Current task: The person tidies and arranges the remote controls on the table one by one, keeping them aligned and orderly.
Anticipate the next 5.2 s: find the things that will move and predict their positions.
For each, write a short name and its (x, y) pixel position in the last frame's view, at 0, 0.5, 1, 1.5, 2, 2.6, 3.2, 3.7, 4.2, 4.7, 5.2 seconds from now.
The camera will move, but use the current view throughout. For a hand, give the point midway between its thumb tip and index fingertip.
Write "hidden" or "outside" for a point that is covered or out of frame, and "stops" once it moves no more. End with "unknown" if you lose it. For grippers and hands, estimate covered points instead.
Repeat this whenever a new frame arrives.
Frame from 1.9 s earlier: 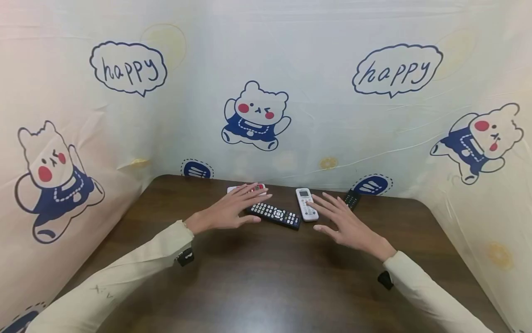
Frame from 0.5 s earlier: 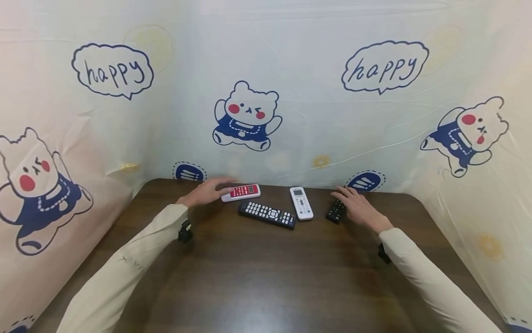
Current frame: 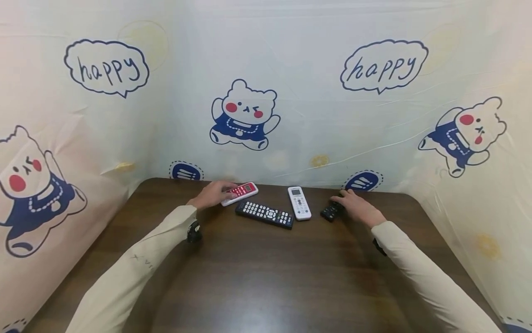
red and white remote control: (239, 193) (238, 194) (238, 194) (228, 198) (226, 199) stops
slim black remote with dark buttons: (336, 208) (336, 204) (339, 209) (339, 215) (335, 219) (330, 225) (323, 235) (318, 244) (312, 252) stops
left hand: (228, 190) (224, 193) (229, 189) (219, 193) (214, 195) stops
right hand: (332, 203) (332, 207) (334, 207) (334, 213) (332, 213) (327, 217) (321, 224) (315, 232) (308, 240) stops

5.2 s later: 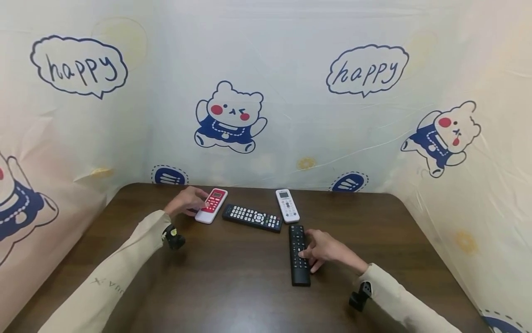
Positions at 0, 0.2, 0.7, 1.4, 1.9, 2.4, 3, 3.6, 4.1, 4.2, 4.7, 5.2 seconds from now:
white remote control: (288, 205) (288, 205) (288, 205) (288, 205) (288, 205) (287, 206) (285, 206) (289, 202) (295, 202) (296, 202) (300, 203) (307, 209)
right hand: (295, 244) (295, 240) (299, 226) (298, 207) (291, 200) (284, 198) (275, 202) (281, 196) (289, 194) (290, 194) (296, 195) (302, 197)

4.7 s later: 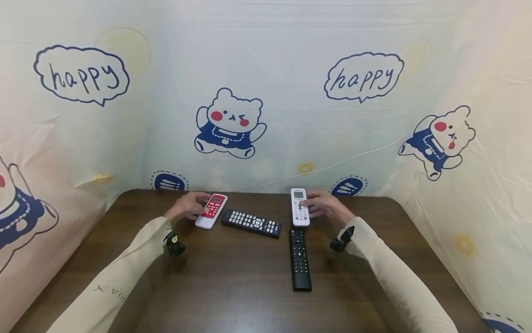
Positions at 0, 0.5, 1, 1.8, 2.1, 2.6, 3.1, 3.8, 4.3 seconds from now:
white remote control: (300, 207) (307, 213) (311, 219) (318, 238) (318, 243) stops
left hand: (201, 204) (201, 205) (200, 205) (200, 205) (200, 205) (200, 205) (200, 205) (201, 204) (212, 192)
right hand: (296, 199) (302, 201) (306, 206) (312, 225) (312, 231) stops

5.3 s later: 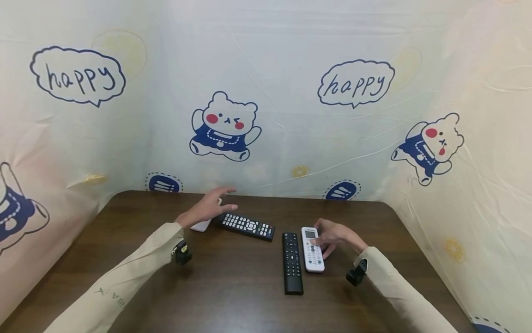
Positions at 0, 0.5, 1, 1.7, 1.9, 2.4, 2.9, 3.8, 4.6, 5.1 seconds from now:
left hand: (229, 199) (235, 204) (237, 217) (239, 220) (238, 221) (237, 224) (238, 224) (239, 217) (239, 206) (240, 211)

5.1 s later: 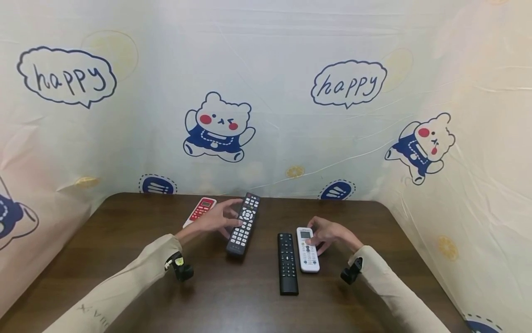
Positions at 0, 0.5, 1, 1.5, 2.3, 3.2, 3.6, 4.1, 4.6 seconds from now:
black remote with white buttons: (243, 226) (249, 235) (256, 246) (261, 257) (263, 264) stops
left hand: (234, 212) (238, 220) (243, 231) (249, 242) (249, 252) (235, 221) (221, 211) (209, 202) (204, 199)

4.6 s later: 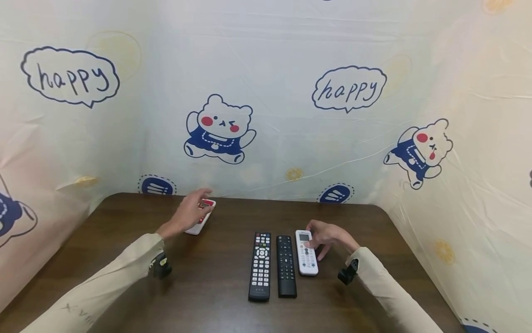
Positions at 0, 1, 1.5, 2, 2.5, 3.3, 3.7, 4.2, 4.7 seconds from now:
red and white remote control: (200, 216) (200, 216) (199, 217) (199, 217) (200, 217) (206, 213) (208, 219) (213, 225) (220, 231)
left hand: (204, 200) (197, 201) (194, 206) (191, 211) (188, 210) (194, 202) (199, 206) (203, 210) (211, 215)

